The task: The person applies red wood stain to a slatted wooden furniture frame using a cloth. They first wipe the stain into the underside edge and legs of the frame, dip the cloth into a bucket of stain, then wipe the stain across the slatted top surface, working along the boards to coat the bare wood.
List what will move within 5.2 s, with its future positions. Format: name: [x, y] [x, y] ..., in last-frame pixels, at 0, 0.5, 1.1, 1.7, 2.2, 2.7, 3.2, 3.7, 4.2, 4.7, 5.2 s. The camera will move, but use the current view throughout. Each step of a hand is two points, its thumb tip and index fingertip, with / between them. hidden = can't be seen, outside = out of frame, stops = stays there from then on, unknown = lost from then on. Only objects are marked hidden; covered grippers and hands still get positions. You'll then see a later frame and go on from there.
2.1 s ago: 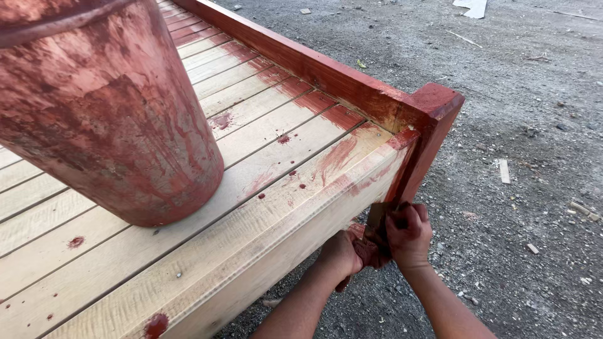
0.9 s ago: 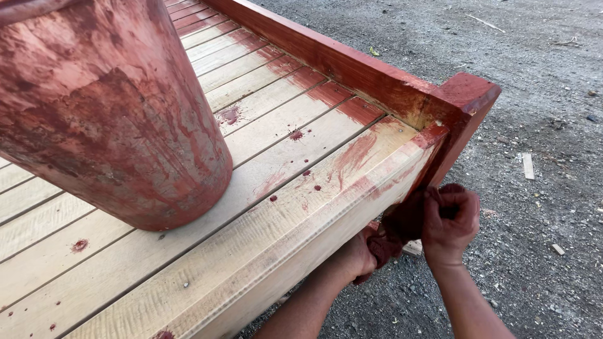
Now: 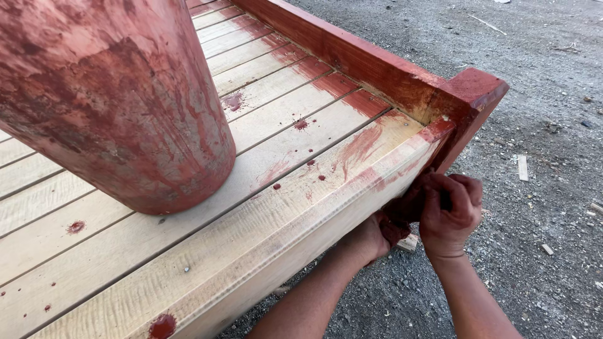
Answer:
red-stained cloth: [402, 215] [390, 240] [394, 241] [389, 247] [380, 250] [384, 247] [401, 231] [406, 215] [380, 244] stops
left hand: [377, 193]/[403, 195] [378, 206]/[393, 208] [390, 251]/[387, 236] [395, 252]/[386, 239] [376, 258]/[371, 248] [385, 254]/[378, 246] [393, 237]/[396, 238] [400, 211]/[416, 211] [363, 257]/[358, 245] [374, 254]/[364, 245] [376, 238]/[376, 236]
right hand: [429, 184]/[434, 177] [406, 222]/[404, 212] [436, 196]/[443, 193] [416, 210]/[417, 204] [400, 228]/[399, 226] [404, 220]/[398, 214] [427, 190]/[425, 183] [443, 168]/[452, 159] [410, 210]/[410, 209] stops

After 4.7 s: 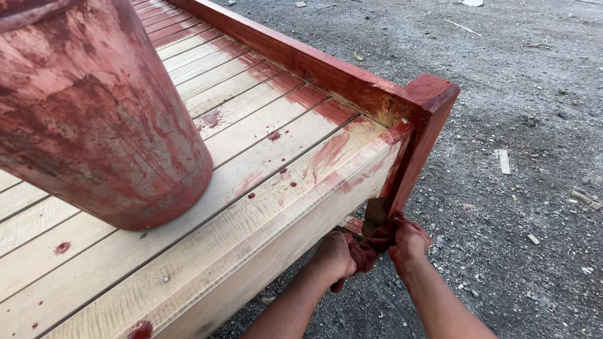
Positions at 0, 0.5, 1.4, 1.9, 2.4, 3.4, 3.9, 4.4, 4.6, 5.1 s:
red-stained cloth: [370, 249] [369, 245] [398, 213] [419, 159] [377, 245] [355, 252] [360, 240] [363, 229] [366, 225] [351, 234]
left hand: [364, 258]/[355, 250] [365, 242]/[366, 240] [384, 245]/[378, 233] [418, 189]/[408, 196] [367, 248]/[370, 250] [345, 258]/[343, 248] [336, 258]/[334, 241] [353, 244]/[347, 236] [344, 220]/[350, 218] [333, 241]/[327, 225]
right hand: [395, 214]/[398, 212] [397, 211]/[399, 210] [431, 151]/[433, 150] [448, 83]/[456, 79] [417, 187]/[418, 184] [359, 237]/[346, 230] [380, 224]/[373, 207] [383, 206]/[368, 193] [388, 198]/[374, 191] [370, 216]/[367, 209]

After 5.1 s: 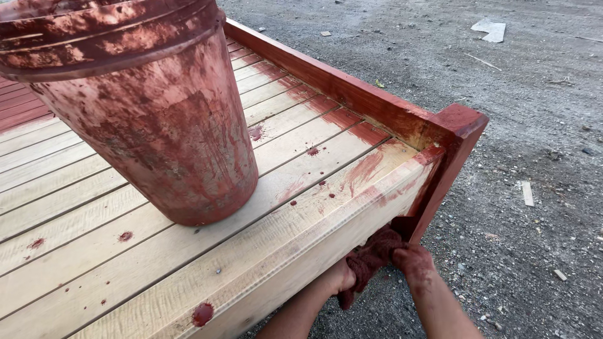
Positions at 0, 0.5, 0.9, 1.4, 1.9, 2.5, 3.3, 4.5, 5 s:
red-stained cloth: [371, 256] [381, 257] [370, 257] [374, 261] [371, 269] [368, 256] [371, 268] [372, 259] [373, 263]
left hand: [354, 261]/[348, 245] [351, 260]/[344, 245] [353, 243]/[348, 233] [350, 267]/[344, 244] [347, 263]/[340, 249] [346, 244]/[350, 241] [333, 244]/[340, 240] [349, 253]/[342, 242] [354, 256]/[349, 250]
right hand: [392, 239]/[388, 232] [399, 248]/[402, 236] [402, 245]/[403, 222] [405, 247]/[391, 226] [379, 289]/[373, 276] [405, 255]/[380, 241] [405, 257]/[397, 251] [407, 248]/[390, 232] [400, 264]/[396, 252]

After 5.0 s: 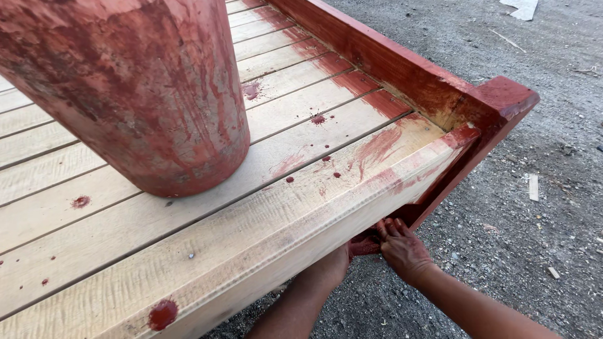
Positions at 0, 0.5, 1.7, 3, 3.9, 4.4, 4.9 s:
red-stained cloth: [365, 244] [359, 246] [370, 255] [352, 251] [352, 246] stops
left hand: [347, 236]/[342, 230] [337, 233]/[335, 227] [352, 239]/[345, 224] [327, 214]/[332, 209] [321, 215]/[334, 213] [330, 213]/[348, 212] [340, 208]/[361, 210]
right hand: [392, 246]/[390, 234] [388, 241]/[386, 240] [405, 257]/[398, 247] [358, 223]/[358, 226] [369, 227]/[370, 221] [380, 243]/[377, 232] [389, 237]/[380, 225]

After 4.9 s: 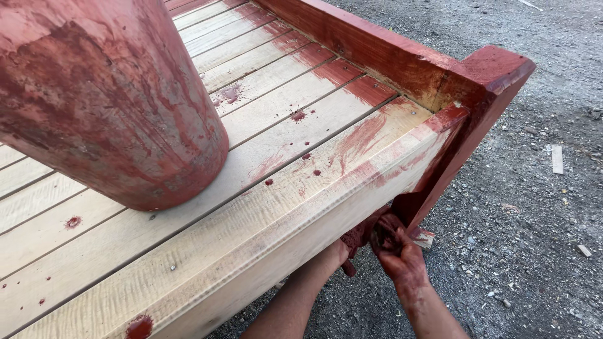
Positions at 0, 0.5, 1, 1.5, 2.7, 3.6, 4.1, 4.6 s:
red-stained cloth: [364, 234] [364, 234] [364, 237] [375, 234] [369, 235] [387, 228] [366, 235] [373, 237]
left hand: [346, 200]/[368, 200] [330, 208]/[352, 207] [332, 204]/[356, 204] [328, 206]/[353, 206] [334, 205]/[355, 203] [330, 205]/[342, 203] [328, 207]/[339, 206] [355, 200]/[366, 199]
right hand: [400, 226]/[390, 214] [389, 226]/[389, 217] [384, 226]/[380, 220] [400, 225]/[397, 220] [403, 226]/[393, 212] [408, 215]/[401, 205] [369, 219]/[370, 215] [400, 226]/[390, 217]

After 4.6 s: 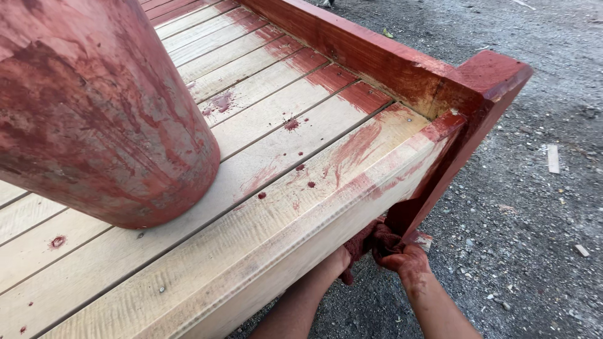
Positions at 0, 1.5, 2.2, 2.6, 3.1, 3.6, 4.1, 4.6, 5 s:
red-stained cloth: [370, 240] [403, 224] [446, 235] [429, 228] [410, 179] [355, 164] [295, 158] [309, 164] [329, 172]
left hand: [352, 204]/[363, 202] [399, 220]/[417, 209] [452, 236]/[467, 237] [451, 281]/[451, 285] [422, 258]/[409, 236] [356, 174]/[331, 169] [316, 143]/[314, 138] [384, 166]/[375, 153] [383, 205]/[370, 183]
right hand: [397, 229]/[388, 219] [430, 197]/[442, 177] [439, 219]/[441, 207] [427, 227]/[441, 208] [474, 120]/[448, 120] [380, 143]/[371, 146] [386, 83]/[374, 97] [395, 101]/[383, 108] [387, 133]/[377, 141]

